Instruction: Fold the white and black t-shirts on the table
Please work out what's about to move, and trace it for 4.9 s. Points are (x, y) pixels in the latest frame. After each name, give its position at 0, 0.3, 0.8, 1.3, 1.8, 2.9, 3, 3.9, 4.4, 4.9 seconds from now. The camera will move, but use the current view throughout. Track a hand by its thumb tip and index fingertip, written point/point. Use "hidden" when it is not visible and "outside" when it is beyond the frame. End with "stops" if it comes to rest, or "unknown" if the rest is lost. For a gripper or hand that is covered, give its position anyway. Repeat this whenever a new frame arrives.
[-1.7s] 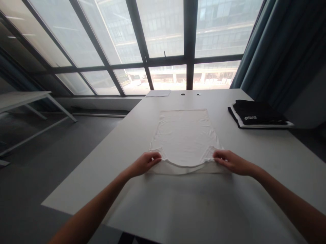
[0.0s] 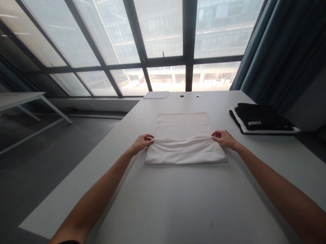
white t-shirt: (184, 139) (184, 136) (184, 136) (184, 136) (183, 137) (183, 138) (183, 138) (184, 142) (185, 155) (188, 155)
left hand: (156, 141)/(154, 139) (156, 131)/(154, 128) (159, 131)/(157, 128) (165, 150)/(167, 140) (152, 153)/(152, 148) (153, 149)/(156, 145) (163, 143)/(167, 140) (173, 147)/(171, 138) (175, 157)/(174, 146) (173, 158)/(173, 146)
right hand: (212, 138)/(212, 137) (212, 127)/(212, 126) (210, 130)/(210, 129) (204, 141)/(201, 135) (214, 147)/(212, 143) (218, 143)/(214, 142) (207, 139)/(203, 136) (205, 143)/(207, 135) (194, 155)/(196, 144) (211, 155)/(214, 145)

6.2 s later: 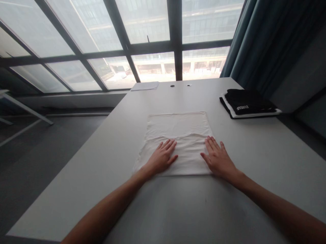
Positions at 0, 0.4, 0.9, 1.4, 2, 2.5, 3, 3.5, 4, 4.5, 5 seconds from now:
white t-shirt: (180, 144) (180, 144) (180, 144) (180, 144) (179, 145) (180, 145) (180, 146) (180, 146) (180, 146) (182, 155) (181, 137)
left hand: (177, 156)/(178, 143) (166, 148)/(164, 138) (162, 146)/(161, 136) (159, 144)/(154, 136) (164, 148)/(162, 137) (156, 165)/(160, 150) (137, 180)/(144, 167) (132, 178)/(141, 173) (133, 175)/(140, 172) (121, 174)/(127, 167) (148, 125)/(148, 127)
right hand: (203, 153)/(205, 140) (200, 145)/(201, 135) (201, 146)/(201, 135) unknown

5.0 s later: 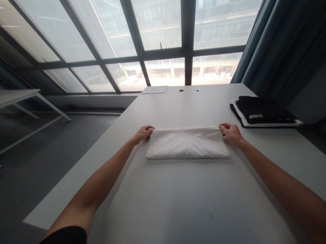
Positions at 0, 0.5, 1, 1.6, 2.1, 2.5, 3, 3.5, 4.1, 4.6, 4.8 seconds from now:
white t-shirt: (187, 143) (188, 142) (186, 140) (187, 138) (186, 138) (186, 139) (185, 138) (184, 138) (186, 149) (188, 155) (188, 154)
left hand: (155, 128)/(155, 130) (158, 129)/(157, 128) (156, 128)/(155, 128) (155, 127)/(155, 127) (185, 140)/(185, 133) (182, 143)/(181, 133) (188, 137)/(188, 128) (178, 134)/(176, 126) (169, 142)/(168, 133) (154, 138)/(155, 138) (154, 139)/(152, 139)
right hand: (219, 126)/(218, 126) (216, 124)/(216, 124) (213, 123)/(216, 122) (213, 121)/(215, 121) (187, 138)/(187, 131) (204, 135)/(207, 127) (202, 128)/(204, 122) (196, 131)/(198, 124) (200, 142)/(201, 132) (216, 133)/(215, 132) (218, 135)/(217, 135)

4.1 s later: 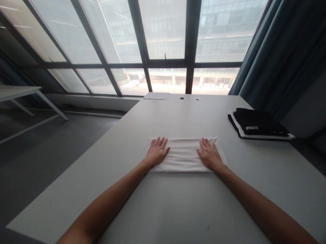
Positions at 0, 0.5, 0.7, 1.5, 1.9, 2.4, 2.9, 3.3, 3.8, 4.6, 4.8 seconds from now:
left hand: (168, 147)/(167, 139) (154, 142)/(154, 142) (153, 144)/(152, 144) (173, 149)/(174, 141) (171, 152)/(172, 142) (184, 161)/(185, 149) (186, 166)/(187, 152) (182, 159)/(181, 147) (165, 146)/(163, 138) (164, 152)/(167, 144) (154, 171)/(156, 163)
right hand: (199, 149)/(200, 140) (215, 142)/(213, 140) (216, 143)/(215, 143) (198, 149)/(196, 142) (205, 149)/(206, 141) (193, 156)/(191, 144) (193, 158)/(195, 147) (206, 149)/(208, 141) (206, 150)/(208, 141) (203, 151)/(202, 144) (203, 151)/(201, 144)

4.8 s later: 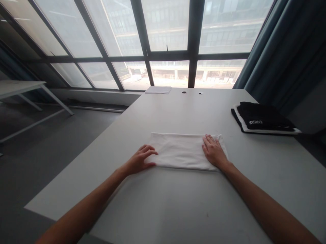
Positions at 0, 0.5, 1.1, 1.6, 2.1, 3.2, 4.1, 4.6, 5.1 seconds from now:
left hand: (156, 162)/(158, 155) (145, 164)/(148, 165) (147, 163)/(150, 162) (191, 144)/(191, 136) (190, 145)/(190, 136) (190, 146)/(190, 136) (196, 154)/(197, 142) (188, 144)/(187, 135) (188, 145)/(186, 135)
right hand: (204, 145)/(203, 138) (225, 166)/(222, 163) (231, 169)/(229, 169) (192, 143)/(191, 135) (192, 143)/(192, 135) (207, 147)/(205, 136) (210, 147)/(212, 138) (214, 146)/(216, 138) (224, 141)/(225, 138)

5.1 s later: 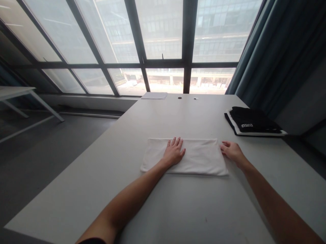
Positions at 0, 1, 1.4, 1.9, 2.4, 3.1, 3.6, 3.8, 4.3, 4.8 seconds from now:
white t-shirt: (184, 157) (175, 156) (175, 156) (174, 154) (169, 151) (163, 154) stops
left hand: (185, 149)/(183, 140) (196, 147)/(196, 142) (198, 154)/(192, 139) (191, 152)/(188, 134) (163, 146)/(165, 127) (154, 152)/(153, 138) (151, 151)/(150, 139) (149, 152)/(150, 143) (149, 163)/(156, 158) (163, 150)/(163, 141)
right hand: (219, 145)/(220, 141) (197, 154)/(192, 145) (207, 149)/(205, 147) (200, 155)/(198, 149) (187, 169)/(182, 152) (184, 168)/(178, 159) (184, 170)/(174, 162) (183, 170)/(174, 163) (180, 173)/(173, 165) (167, 149)/(171, 139)

